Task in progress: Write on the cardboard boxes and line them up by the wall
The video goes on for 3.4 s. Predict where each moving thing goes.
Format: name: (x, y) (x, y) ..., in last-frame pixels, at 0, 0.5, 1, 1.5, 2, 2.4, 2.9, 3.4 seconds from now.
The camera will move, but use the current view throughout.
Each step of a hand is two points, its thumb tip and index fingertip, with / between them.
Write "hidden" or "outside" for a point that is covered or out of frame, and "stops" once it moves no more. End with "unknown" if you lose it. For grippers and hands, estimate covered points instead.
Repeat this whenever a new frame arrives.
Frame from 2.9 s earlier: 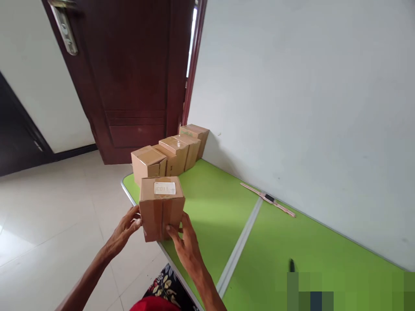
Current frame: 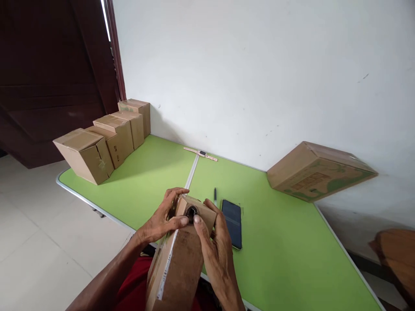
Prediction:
small cardboard box with white label and round black mark: (178, 257) (177, 258) (177, 251) (179, 249) (178, 253) (178, 252) (178, 249) (176, 236)
black and grey pen: (215, 197) (215, 197) (216, 204) (200, 194) (234, 232) (230, 231) (243, 222) (205, 193)
left hand: (187, 219)/(189, 193) (182, 212)/(188, 201) (183, 207)/(184, 199) (186, 208)/(189, 198) (185, 230)/(188, 194) (186, 229)/(189, 194) (186, 226)/(187, 194) (179, 216)/(179, 190)
right hand: (198, 215)/(203, 202) (186, 216)/(193, 201) (215, 201)/(214, 202) (211, 193)/(209, 194) (210, 216)/(205, 212) (204, 217)/(200, 215) (217, 210)/(212, 214) (209, 189)/(203, 187)

